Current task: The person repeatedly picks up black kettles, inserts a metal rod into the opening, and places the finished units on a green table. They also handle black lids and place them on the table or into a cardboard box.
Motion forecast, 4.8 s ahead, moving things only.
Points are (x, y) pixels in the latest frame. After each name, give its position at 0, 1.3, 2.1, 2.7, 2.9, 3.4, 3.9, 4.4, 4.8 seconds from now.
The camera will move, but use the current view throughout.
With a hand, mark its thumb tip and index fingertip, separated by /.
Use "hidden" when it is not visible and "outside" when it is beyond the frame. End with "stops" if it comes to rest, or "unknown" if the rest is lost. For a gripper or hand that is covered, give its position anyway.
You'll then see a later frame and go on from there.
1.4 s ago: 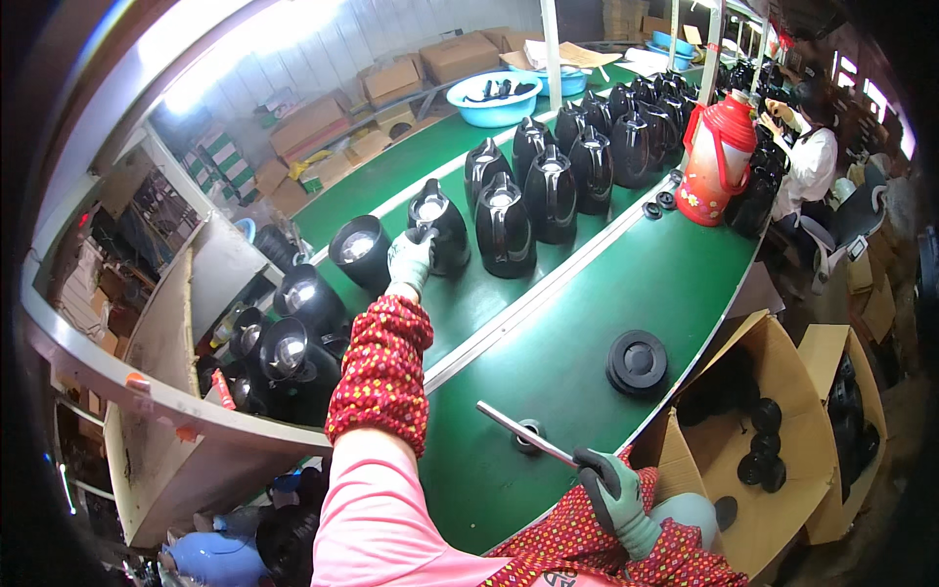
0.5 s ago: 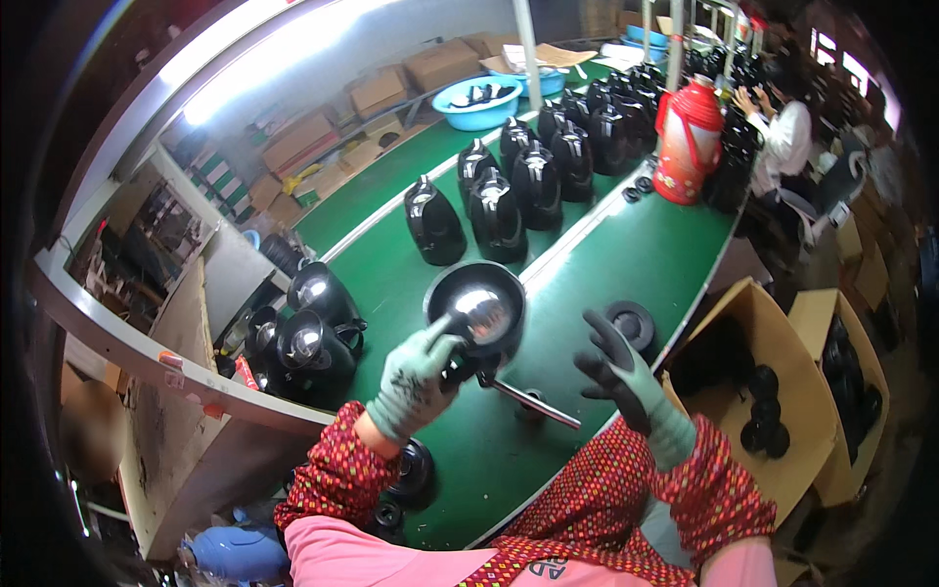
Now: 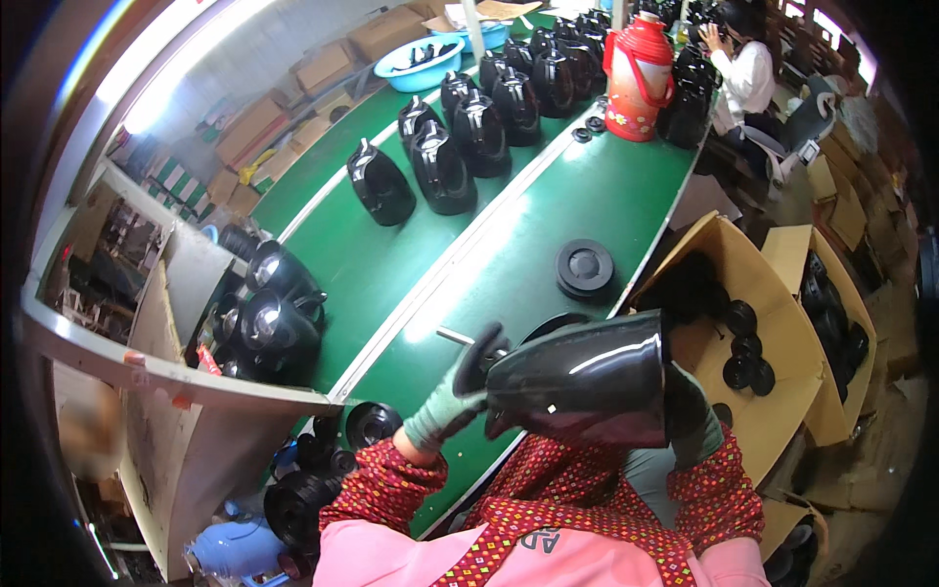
black kettle: (580, 382) (563, 424) (612, 526) (615, 537) (608, 549) (612, 527) (633, 468) (639, 477) (644, 465)
metal T-handle wrench: (472, 343) (472, 343) (472, 343) (472, 343) (472, 343) (472, 343) (472, 343) (491, 351) (518, 346)
round black lid: (585, 266) (644, 408) (708, 527) (689, 514) (698, 570) (702, 566) (720, 474) (672, 419) (666, 425)
left hand: (501, 393)/(489, 327) (568, 417)/(574, 382) (560, 478)/(545, 402) (576, 525)/(601, 483) (539, 473)/(558, 416) (553, 465)/(571, 438) (554, 430)/(573, 417) (466, 366)/(476, 312) (481, 371)/(498, 337)
right hand: (655, 370)/(622, 355) (615, 478)/(635, 363) (715, 495)/(689, 436) (697, 475)/(677, 433) (689, 568)/(730, 487) outside/(707, 507) (725, 453)/(715, 408) (643, 417)/(625, 409) (648, 400)/(640, 364)

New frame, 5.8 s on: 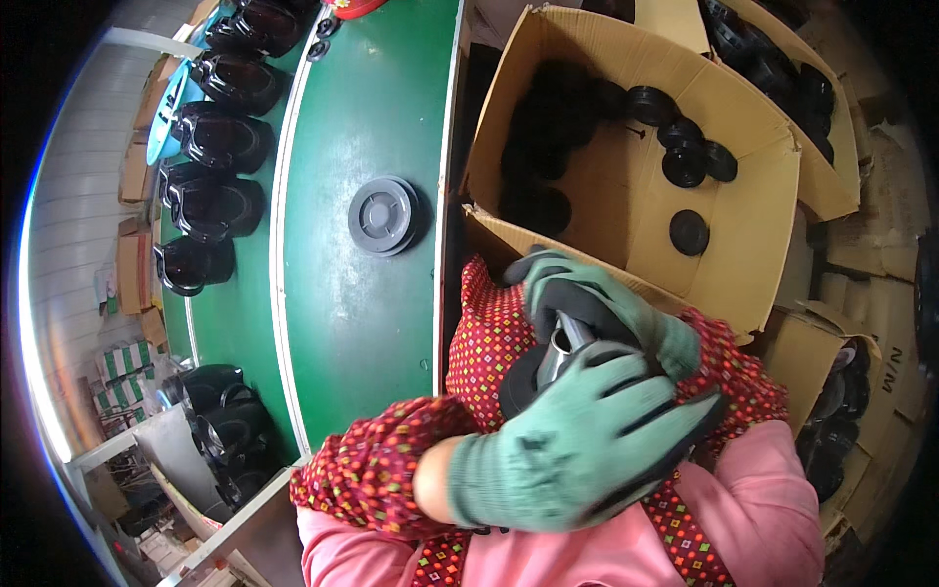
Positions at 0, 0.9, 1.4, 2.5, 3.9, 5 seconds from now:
black kettle: (536, 389) (536, 389) (536, 389) (536, 389) (543, 424) (211, 273)
metal T-handle wrench: (569, 345) (555, 347) (549, 348) (551, 341) (367, 356) (360, 367)
round black lid: (531, 382) (541, 398) (547, 407) (520, 372) (534, 344) hidden
left hand: (651, 464)/(701, 396) (564, 415)/(553, 294) (522, 334)/(535, 291) (649, 487)/(659, 439) (380, 405)/(342, 389) (212, 312)/(190, 345)
right hand: (560, 331)/(545, 315) (571, 383)/(568, 316) (601, 405)/(582, 323) (530, 340)/(516, 332) (594, 388)/(576, 319) (438, 373)/(421, 356)

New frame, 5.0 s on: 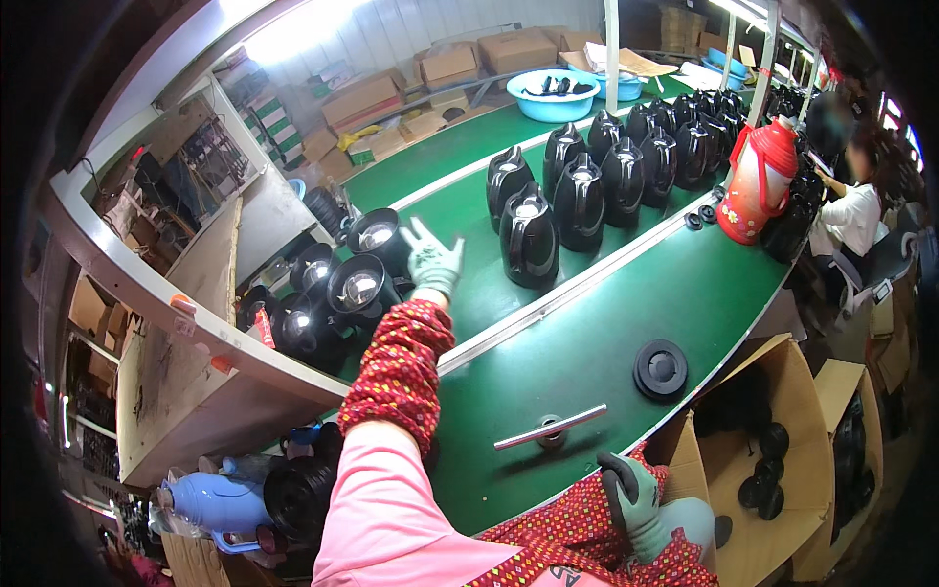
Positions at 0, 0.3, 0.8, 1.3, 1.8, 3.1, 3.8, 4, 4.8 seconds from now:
black kettle: (381, 242) (377, 237) (522, 349) (639, 474) (583, 458) (643, 542) (681, 586) outside (697, 573)
round black lid: (660, 370) (660, 370) (660, 370) (660, 370) (660, 370) (679, 537) (706, 584) (671, 576) (716, 570)
left hand: (463, 236)/(411, 219) (415, 241)/(379, 232) (498, 393)/(496, 357) (550, 441)/(560, 391) (562, 479)/(576, 422) (577, 506)/(587, 475) (617, 518)/(625, 491) (614, 546)/(639, 519) (638, 505)/(657, 477)
right hand: (604, 476)/(605, 457) (595, 477)/(597, 455) (612, 416)/(621, 380) (694, 478)/(677, 444) (633, 428)/(614, 408) (697, 500)/(673, 473) outside/(732, 523) (706, 538)/(694, 513) (734, 559)/(735, 509)

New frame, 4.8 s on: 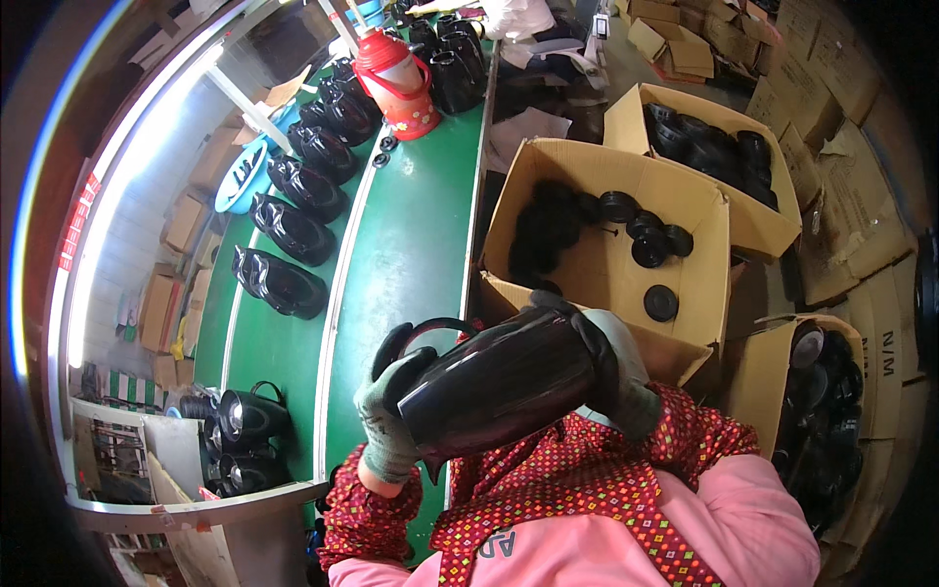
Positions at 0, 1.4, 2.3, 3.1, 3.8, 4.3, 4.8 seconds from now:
black kettle: (496, 384) (549, 399) (540, 331) (537, 325) stops
metal T-handle wrench: hidden (392, 381) (517, 333) (530, 294) (535, 320) (526, 293) (534, 327)
round black lid: (590, 352) (546, 345) (538, 323) (546, 340) (553, 353) (536, 326) (548, 348)
left hand: (430, 379)/(427, 349) (398, 410)/(367, 377) (513, 356)/(525, 286) (553, 354)/(562, 303) (521, 345)/(511, 274) (503, 308)/(508, 298) (527, 331)/(528, 279)
right hand: (576, 333)/(542, 299) (524, 337)/(511, 348) (512, 316)/(504, 317) (549, 353)/(532, 323) (524, 356)/(521, 325) (541, 324)/(549, 302) (527, 330)/(520, 313)

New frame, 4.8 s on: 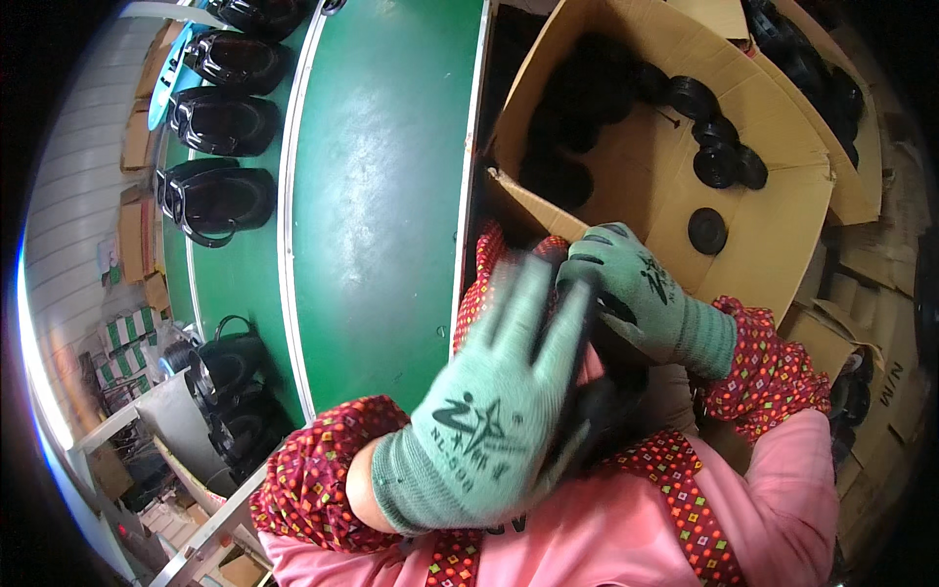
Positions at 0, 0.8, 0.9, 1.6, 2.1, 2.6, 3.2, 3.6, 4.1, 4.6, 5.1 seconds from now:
black kettle: (602, 411) (602, 411) (602, 411) (602, 411) (569, 380) (301, 346) (212, 264) (200, 241) (190, 242) stops
metal T-handle wrench: (587, 352) (562, 337) (565, 340) (555, 322) (373, 306) stops
round black lid: (602, 393) (567, 390) (566, 391) (549, 385) (574, 288) hidden hidden hidden hidden hidden hidden
stack of black lids: hidden hidden hidden hidden hidden hidden hidden (604, 76) (604, 76) (623, 95) (642, 90)
left hand: (579, 398)/(597, 289) (515, 321)/(516, 304) (537, 325)/(532, 312) (526, 284)/(526, 258) (401, 334)/(366, 312) (317, 441)/(290, 408) (210, 288)/(213, 283) (198, 254)/(204, 265) (580, 160)/(600, 90) (625, 136)/(617, 95) (640, 141)/(645, 107)
right hand: (568, 323)/(559, 283) (592, 359)/(565, 287) (587, 359)/(572, 287) (593, 397)/(572, 295) (630, 344)/(614, 275) (377, 244)/(363, 265) (461, 280)/(447, 273) (665, 182)/(650, 190) (632, 119)/(623, 128) (609, 111)/(607, 107) (646, 116)/(636, 109)

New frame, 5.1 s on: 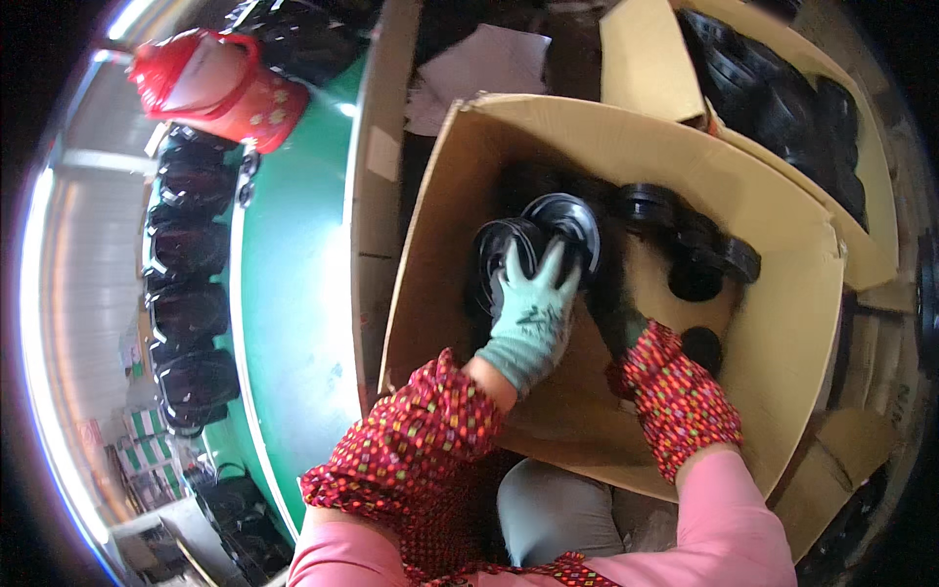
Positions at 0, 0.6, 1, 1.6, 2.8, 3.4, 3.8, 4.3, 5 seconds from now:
black kettle: (226, 498) (226, 498) (226, 498) (226, 498) (226, 483) outside outside outside (352, 567)
stack of black lids: (555, 252) (230, 435) (239, 468) (253, 462) (250, 492) stops
round black lid: hidden hidden hidden hidden (349, 363) (265, 492) (265, 492) (265, 492) (299, 562)
left hand: (568, 310)/(571, 262) (320, 440)/(285, 399) (296, 462)/(248, 424) (278, 445)/(269, 414) (245, 479)/(225, 481) outside (350, 586)/(349, 553) (350, 576)/(357, 552) (354, 556)/(351, 524)
right hand: (594, 247)/(586, 235) (323, 382)/(339, 346) (329, 403)/(333, 392) (363, 365)/(367, 328) (345, 349)/(344, 305) (267, 586)/(262, 549) outside/(364, 572) (328, 547)/(311, 512) (338, 581)/(272, 522)

